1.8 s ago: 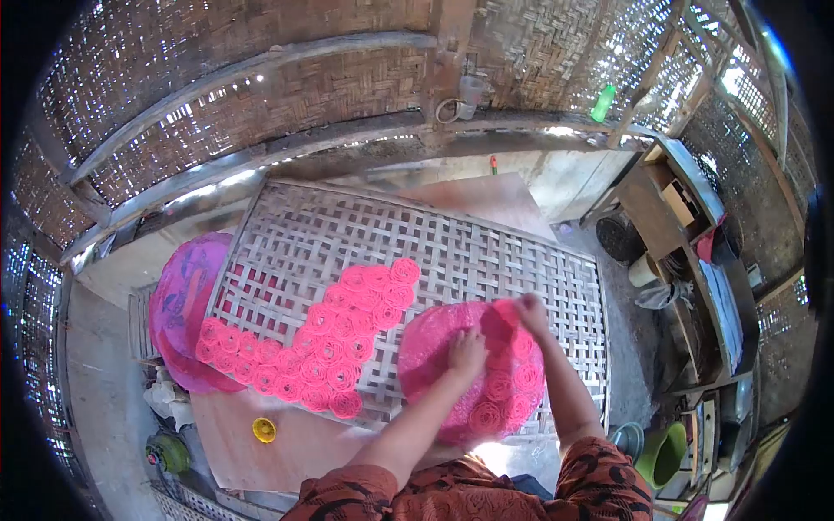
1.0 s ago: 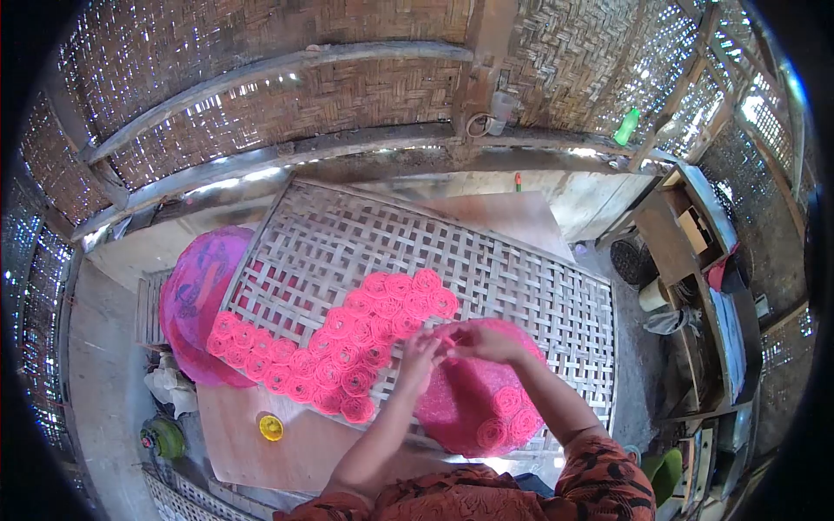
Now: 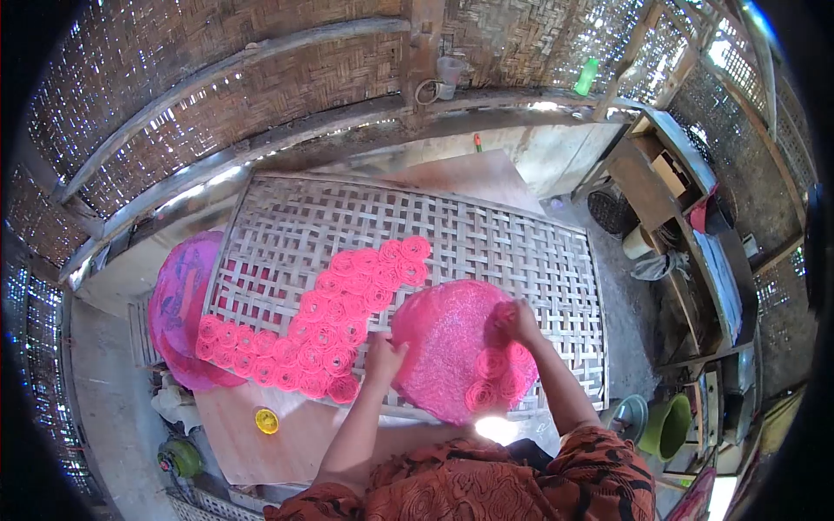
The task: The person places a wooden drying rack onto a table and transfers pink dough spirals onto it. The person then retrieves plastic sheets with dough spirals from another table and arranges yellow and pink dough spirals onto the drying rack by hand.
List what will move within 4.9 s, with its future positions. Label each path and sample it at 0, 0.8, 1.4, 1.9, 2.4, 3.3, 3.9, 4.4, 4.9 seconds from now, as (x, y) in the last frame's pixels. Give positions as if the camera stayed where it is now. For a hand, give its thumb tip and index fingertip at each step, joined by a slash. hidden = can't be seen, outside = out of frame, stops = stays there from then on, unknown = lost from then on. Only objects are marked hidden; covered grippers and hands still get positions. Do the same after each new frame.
round pink mesh sheet: (463, 352) (330, 347) (332, 342) (329, 340) (328, 340) (331, 322) (328, 336) (304, 318) (303, 307)
left hand: (406, 347)/(389, 340) (272, 373)/(253, 360) (344, 361)/(330, 340) (330, 411)/(326, 409) (326, 405)/(325, 400) (359, 373)/(358, 362) (339, 385)/(330, 377) (294, 364)/(302, 352) (334, 346)/(332, 338)
right hand: (497, 321)/(506, 313) (448, 256)/(444, 252) (618, 328)/(622, 323) (383, 347)/(385, 328) (378, 340)/(383, 327) (376, 350)/(372, 343) (359, 254)/(358, 248) (372, 235)/(368, 232) (357, 275)/(356, 271)

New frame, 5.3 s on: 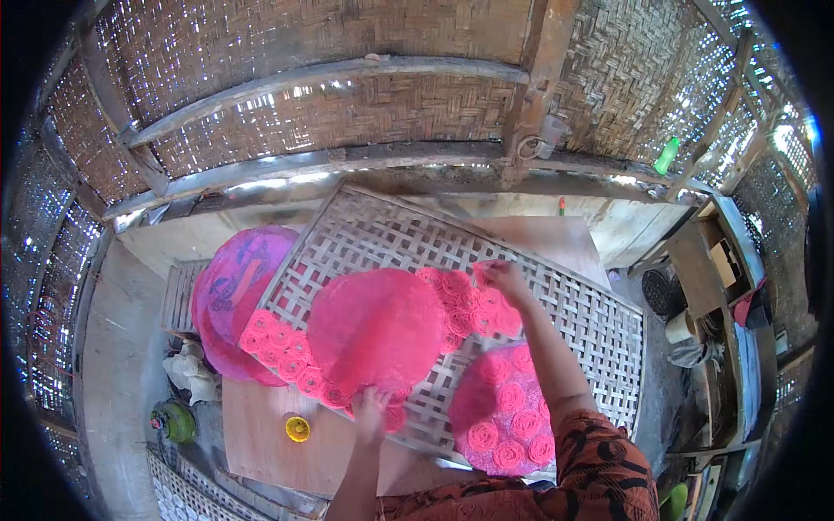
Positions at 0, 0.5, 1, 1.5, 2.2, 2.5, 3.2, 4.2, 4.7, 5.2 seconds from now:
pink dough spiral: hidden hidden hidden hidden hidden hidden (504, 430) (503, 437) (494, 396) (562, 322)
left hand: (375, 387)/(373, 380) (445, 423)/(443, 418) (494, 373)/(495, 368) (453, 317)/(455, 313) (502, 374)/(500, 363) (516, 391)/(513, 381) (515, 361)/(517, 352) (493, 438)/(492, 433) (481, 396)/(478, 390) (518, 403)/(522, 397)
right hand: (480, 274)/(475, 272) (508, 322)/(508, 317) (540, 338)/(542, 335) (510, 286)/(511, 282) (544, 307)/(545, 296) (557, 366)/(560, 360) (534, 334)/(530, 331) (554, 418)/(558, 400) (570, 320)/(569, 316) (563, 322)/(561, 315)

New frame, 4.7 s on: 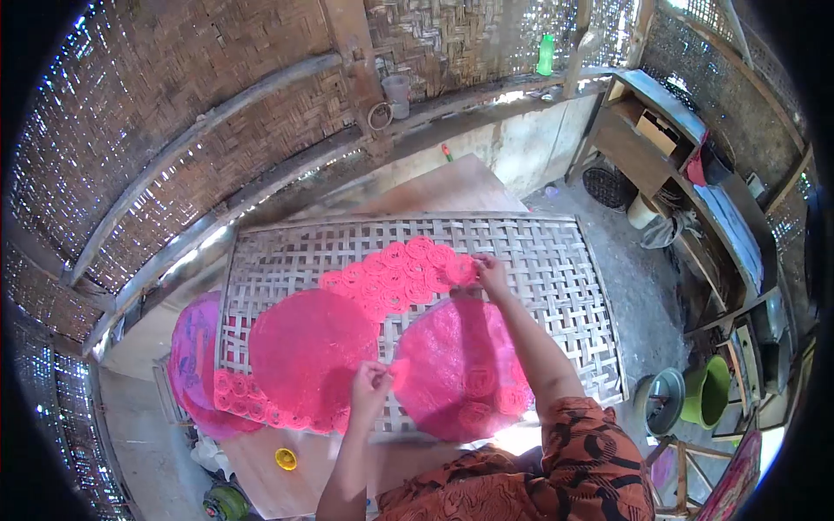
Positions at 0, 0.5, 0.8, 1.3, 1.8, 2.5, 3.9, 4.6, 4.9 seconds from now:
pink dough spiral: hidden (523, 369) (523, 369) (523, 369) (523, 369) (523, 369) (464, 382) (467, 319) (483, 259)
pink dough spiral: (512, 400) (512, 400) (512, 400) (512, 400) (512, 400) (512, 400) (501, 241) hidden hidden
pink dough spiral: (474, 417) (474, 417) (474, 417) (476, 417) (477, 417) (447, 299) hidden hidden hidden
pink dough spiral: (480, 382) (480, 382) (480, 382) (486, 324) (490, 261) (454, 237) (454, 237) hidden hidden
pink dough spiral: (397, 375) (457, 272) (439, 234) (436, 234) (436, 234) (436, 234) hidden hidden hidden
left hand: (394, 377)/(387, 373) (438, 371)/(437, 364) (427, 382)/(426, 373) (463, 414)/(458, 400) (469, 416)/(466, 404) (439, 344)/(443, 325) (457, 382)/(451, 373) (458, 371)/(455, 354) (473, 408)/(478, 378)
right hand: (476, 264)/(474, 260) (462, 271)/(460, 264) (451, 231)/(451, 222) (464, 386)/(476, 368) (493, 255)/(490, 251) (458, 280)/(454, 280) (504, 234)/(502, 227) (474, 303)/(470, 294) (499, 256)/(498, 246)

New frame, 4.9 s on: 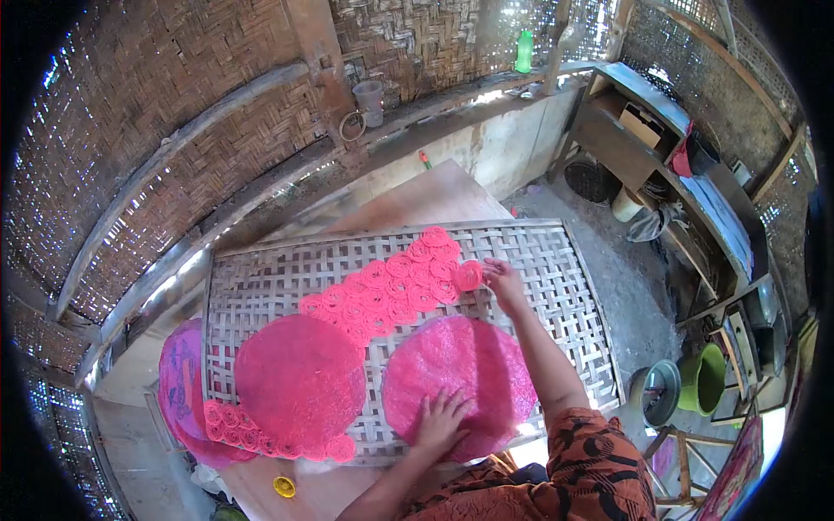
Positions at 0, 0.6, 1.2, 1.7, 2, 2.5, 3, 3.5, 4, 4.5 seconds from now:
round pink mesh sheet: (459, 387) (459, 387) (461, 395) (448, 417) (445, 415) (445, 418) (447, 404) (343, 445) (284, 390) (286, 384)
purple mesh sheet with pink spirals: hidden hidden hidden hidden hidden hidden hidden (463, 380) (460, 374) (527, 346)
left hand: (468, 430)/(470, 400) (471, 436)/(475, 406) (468, 441)/(475, 412) (453, 406)/(459, 395) (431, 423)/(431, 413) (449, 414)/(450, 410) (431, 421)/(432, 412) (266, 462)/(269, 442) (250, 456)/(250, 446) (271, 454)/(258, 446)
right hand: (485, 272)/(484, 261) (504, 339)/(509, 338) (511, 353)/(515, 344) (480, 412)/(480, 405) (475, 433)/(475, 422) (465, 423)/(466, 414) (492, 380)/(491, 380) (514, 364)/(513, 358) (510, 357)/(517, 348) (586, 342)/(575, 317)

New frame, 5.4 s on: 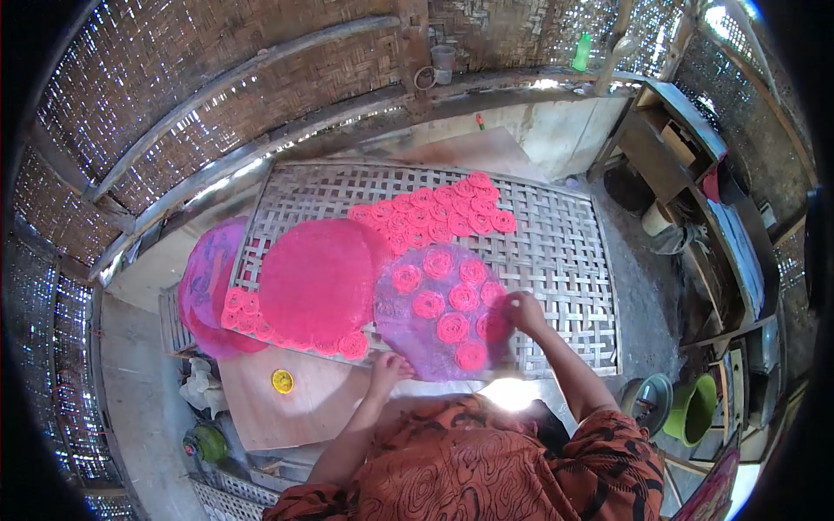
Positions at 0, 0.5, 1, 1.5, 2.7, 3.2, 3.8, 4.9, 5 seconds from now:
round pink mesh sheet: (332, 276) (332, 276) (332, 276) (332, 276) (332, 276) (325, 281) (203, 312) (275, 394) (275, 397)
round pink mesh sheet: (318, 280) (318, 280) (318, 280) (318, 280) (318, 280) (315, 281) (195, 315) (274, 394) (274, 397)
purple mesh sheet with pink spirals: (442, 310) (443, 310) (454, 302) (297, 375) (211, 278) stops
left hand: (401, 356)/(403, 355) (403, 341)/(388, 326) (390, 334)/(385, 305) (207, 400)/(195, 381) (278, 384)/(267, 367) (305, 359)/(295, 342) (202, 370)/(212, 358) (243, 426)/(227, 420) (240, 429)/(216, 428)
right hand: (507, 304)/(511, 296) (501, 310)/(504, 309) (495, 294)/(497, 295) (274, 335)/(276, 339) (378, 297)/(386, 297) (373, 265)/(383, 265) (168, 326)/(173, 322) (357, 387)/(353, 362) (425, 346)/(433, 331)

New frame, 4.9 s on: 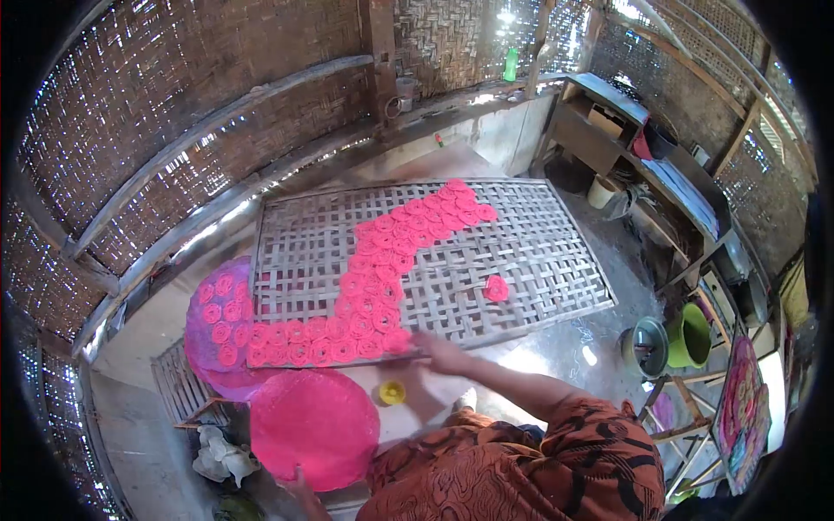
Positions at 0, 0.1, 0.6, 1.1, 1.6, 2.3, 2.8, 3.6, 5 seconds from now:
round pink mesh sheet: (314, 429) (317, 429) (323, 424) (317, 428) (318, 428) (244, 382) (558, 245) (687, 225) (690, 188)
round pink mesh sheet: (314, 429) (317, 429) (322, 425) (317, 429) (318, 429) (242, 382) (552, 245) (685, 225) (689, 188)
small yellow plastic mould: (391, 392) (391, 392) (391, 392) (391, 392) (423, 390) (473, 384) (626, 349) (696, 315) (715, 222)
pink dough spiral: (495, 289) (495, 289) (495, 289) (421, 336) (419, 338) (419, 338) hidden hidden hidden
left hand: (298, 466)/(276, 467) (296, 470)/(269, 477) (350, 427)/(327, 423) (315, 477)/(318, 470) (313, 466)/(316, 457) (239, 370)/(237, 364) (613, 216)/(585, 204) (695, 202)/(692, 201) (684, 180)/(680, 180)
right hand: (424, 366)/(413, 343) (466, 315)/(468, 301) (503, 281)/(505, 280) (426, 324)/(424, 322) (399, 400)/(380, 392) (474, 392)/(470, 370) (625, 350)/(631, 336) (697, 307)/(698, 306) (714, 216)/(717, 217)

